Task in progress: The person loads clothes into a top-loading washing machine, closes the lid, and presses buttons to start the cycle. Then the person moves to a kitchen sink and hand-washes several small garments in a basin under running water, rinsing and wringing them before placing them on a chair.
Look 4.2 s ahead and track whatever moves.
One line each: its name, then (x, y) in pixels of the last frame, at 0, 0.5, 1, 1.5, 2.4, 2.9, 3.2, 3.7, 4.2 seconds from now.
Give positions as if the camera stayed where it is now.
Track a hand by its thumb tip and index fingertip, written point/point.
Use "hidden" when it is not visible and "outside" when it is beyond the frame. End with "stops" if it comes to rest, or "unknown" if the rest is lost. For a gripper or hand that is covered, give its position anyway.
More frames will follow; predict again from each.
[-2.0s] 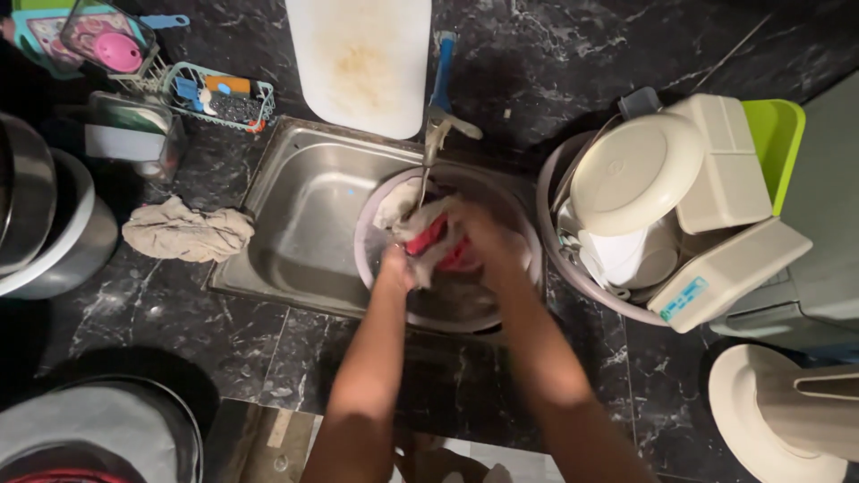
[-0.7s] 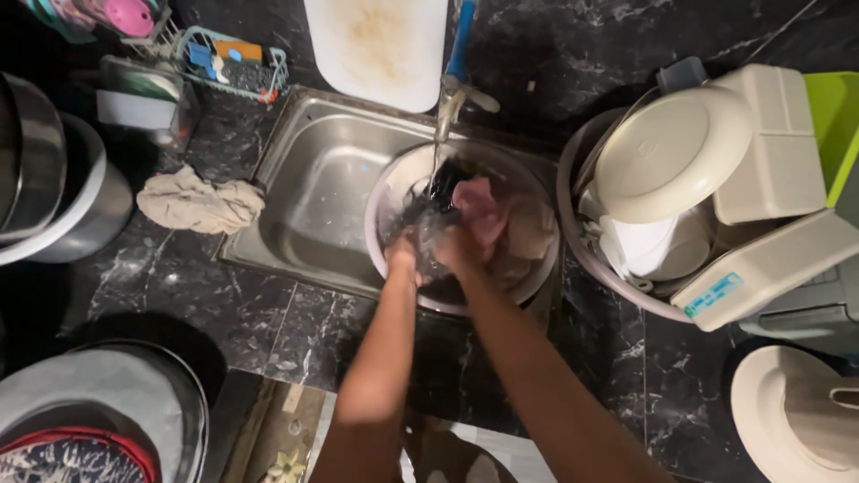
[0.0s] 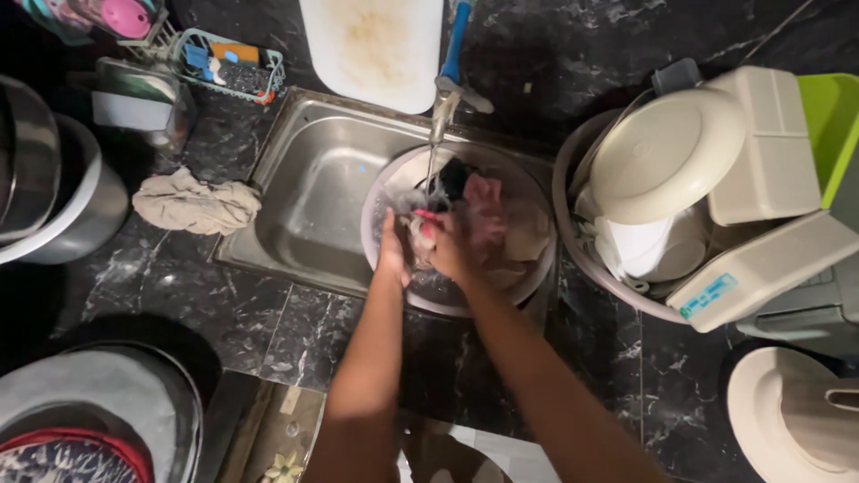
red and beige garment: (423, 228) (430, 234) (434, 224) (420, 209) (576, 275) outside outside outside outside
left hand: (391, 211)/(421, 216) (385, 214)/(424, 223) (465, 256)/(464, 242) (450, 239)/(436, 235) (521, 241)/(573, 248) outside outside outside outside
right hand: (429, 237)/(432, 219) (436, 224)/(437, 205) (420, 221)/(430, 208) (422, 184)/(427, 197) (624, 243)/(618, 248) outside outside outside outside

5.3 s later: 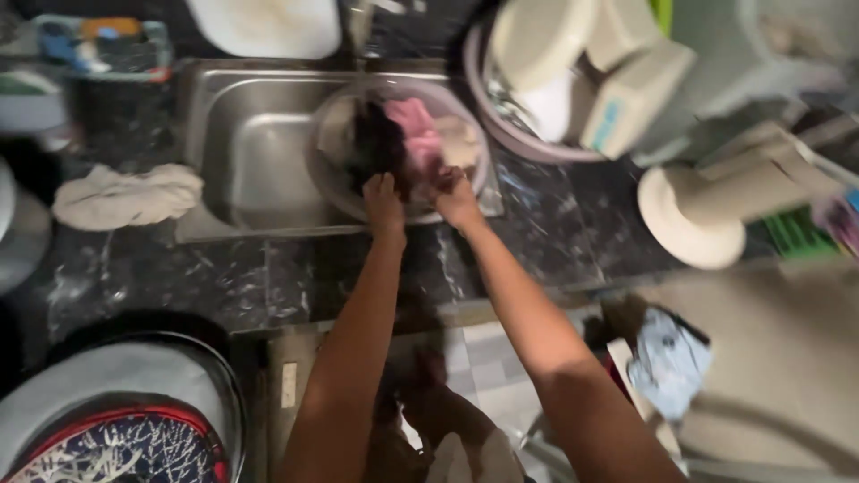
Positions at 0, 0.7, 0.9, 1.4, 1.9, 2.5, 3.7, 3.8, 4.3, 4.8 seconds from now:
pink garment: (416, 131) (421, 163) (421, 134) (434, 100) (391, 183) (390, 194) (364, 174) (379, 201) (375, 196) (374, 203)
maroon garment: hidden hidden hidden (395, 151) (395, 174) (377, 161) (372, 177) (372, 180) (374, 199) (375, 176)
left hand: (389, 177)/(389, 174) (392, 172)/(357, 164) (406, 191)/(381, 175) (384, 127)/(370, 137) (365, 167)/(366, 171) (368, 166)/(383, 166) (342, 172)/(360, 161) (349, 178)/(362, 171) (358, 173)/(373, 173) (346, 182)/(361, 177)
right hand: (426, 185)/(437, 172) (404, 117)/(399, 94) (414, 83)/(406, 68) (434, 62)/(424, 61) (392, 177)/(389, 157) (377, 135)/(387, 146) (370, 163)/(372, 154) (375, 182)/(374, 172) (364, 171)/(371, 179) (371, 176)/(372, 172)

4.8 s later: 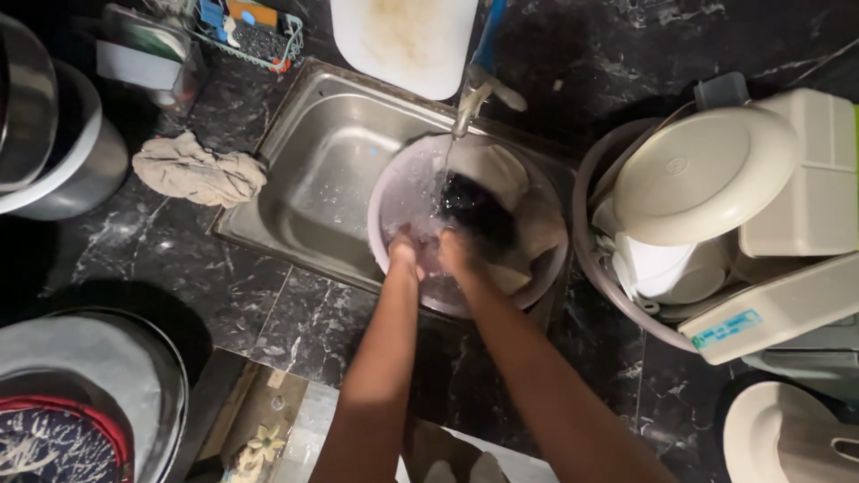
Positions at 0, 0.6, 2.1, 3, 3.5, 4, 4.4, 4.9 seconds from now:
pink garment: (425, 251) (426, 224) (563, 308) outside outside outside stops
maroon garment: (430, 241) (443, 213) (619, 405) outside outside outside outside hidden
left hand: (404, 222)/(421, 223) (441, 229)/(449, 208) (561, 295)/(569, 308) outside outside outside outside (514, 267)/(512, 258)
right hand: (429, 230)/(433, 225) (443, 197)/(434, 168) (610, 338)/(621, 316) outside outside outside outside (532, 298)/(541, 281)

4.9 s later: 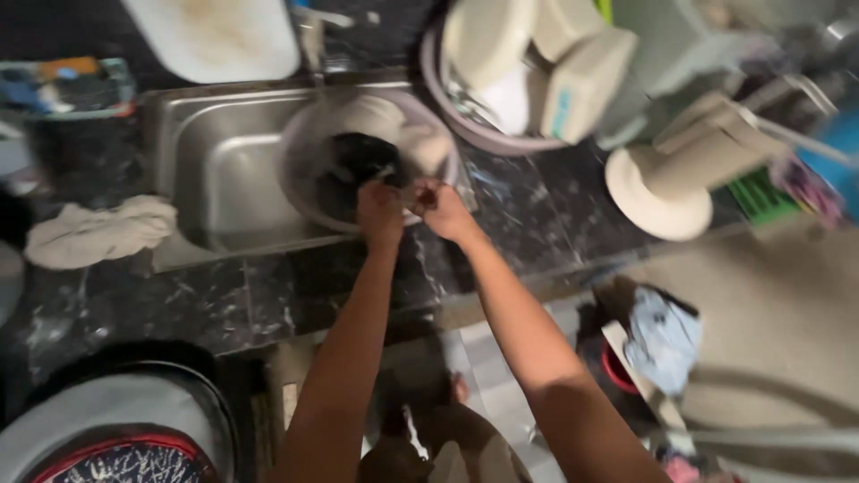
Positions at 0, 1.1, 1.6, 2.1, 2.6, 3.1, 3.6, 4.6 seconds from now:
black bra: (357, 168) (345, 172) (357, 175) (355, 163) (327, 182) (327, 159) (336, 193) (342, 177)
left hand: (393, 192)/(388, 187) (324, 173)/(326, 199) (334, 174)/(332, 183) (347, 170)/(346, 194) (332, 171)/(326, 190) (288, 139)/(304, 133) (319, 195)/(322, 196) (309, 179)/(324, 177)
right hand: (416, 203)/(415, 188) (350, 169)/(344, 165) (373, 148)/(360, 156) (382, 139)/(366, 140) (366, 163)/(357, 175) (356, 176)/(343, 162) (351, 162)/(342, 174) (366, 156)/(359, 161)

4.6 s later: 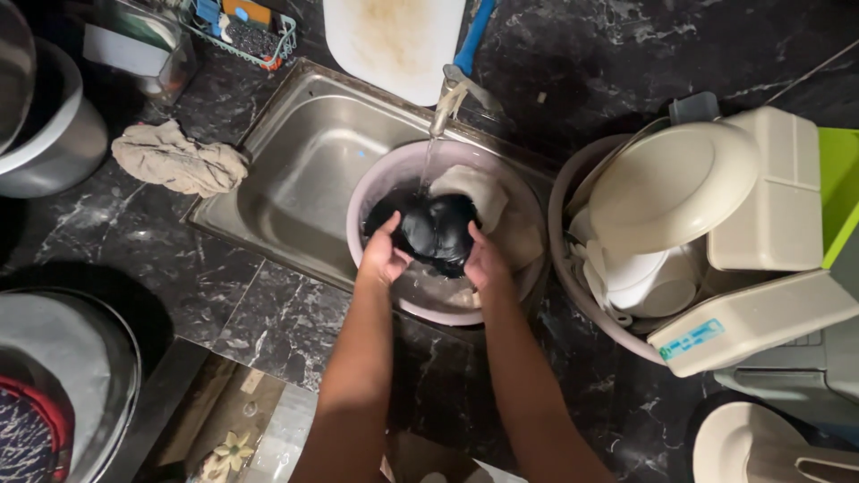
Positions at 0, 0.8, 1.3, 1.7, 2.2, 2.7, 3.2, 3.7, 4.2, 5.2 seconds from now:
black bra: (432, 228) (414, 233) (433, 226) (421, 238) (422, 220) (413, 231) (410, 274) (422, 230) (399, 190) (412, 220)
left hand: (401, 212)/(416, 217) (411, 218)/(406, 227) (412, 215)/(412, 192) (387, 227)/(384, 193) (394, 196)/(390, 194) (399, 191)/(401, 193) (402, 241)/(390, 222) (421, 213)/(409, 202) (365, 156)/(379, 161) (404, 210)/(396, 196)
right hand: (468, 223)/(460, 220) (430, 246)/(435, 220) (450, 229)/(443, 211) (444, 247)/(435, 232) (443, 200)/(469, 193) (422, 234)/(431, 217) (406, 245)/(420, 241) (432, 198)/(430, 189) (425, 257)/(413, 249) (416, 191)/(421, 188)

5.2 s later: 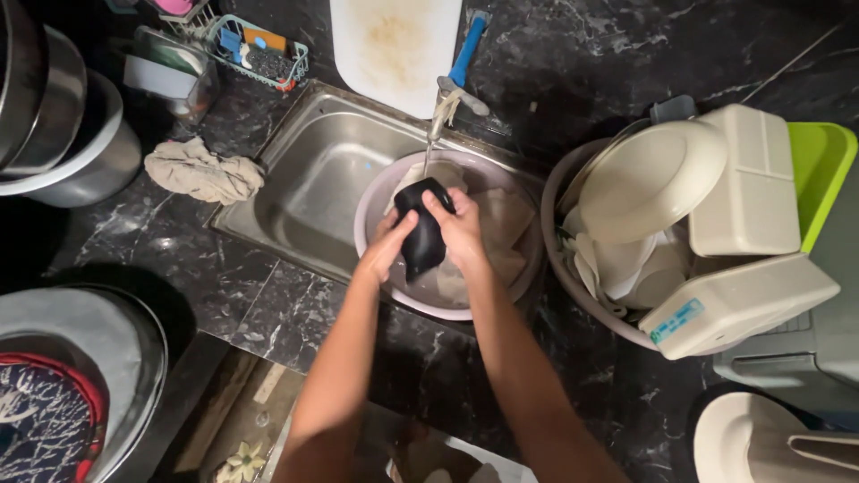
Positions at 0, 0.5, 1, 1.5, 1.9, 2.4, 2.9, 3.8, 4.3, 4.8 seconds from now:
black bra: (423, 225) (426, 212) (422, 224) (429, 231) (430, 217) (443, 216) (448, 198) (555, 351) outside outside
left hand: (415, 215)/(407, 204) (420, 191)/(415, 191) (417, 206)/(416, 198) (414, 188)/(402, 201) (451, 259)/(429, 199) (461, 242)/(445, 224) (457, 231)/(444, 229) (524, 308)/(525, 300) outside outside
right hand: (426, 197)/(431, 195) (477, 202)/(435, 197) (482, 211)/(467, 206) (437, 200)/(433, 197) (440, 190)/(436, 180) (422, 196)/(424, 201) (438, 176)/(438, 197) (588, 360)/(597, 349) outside outside

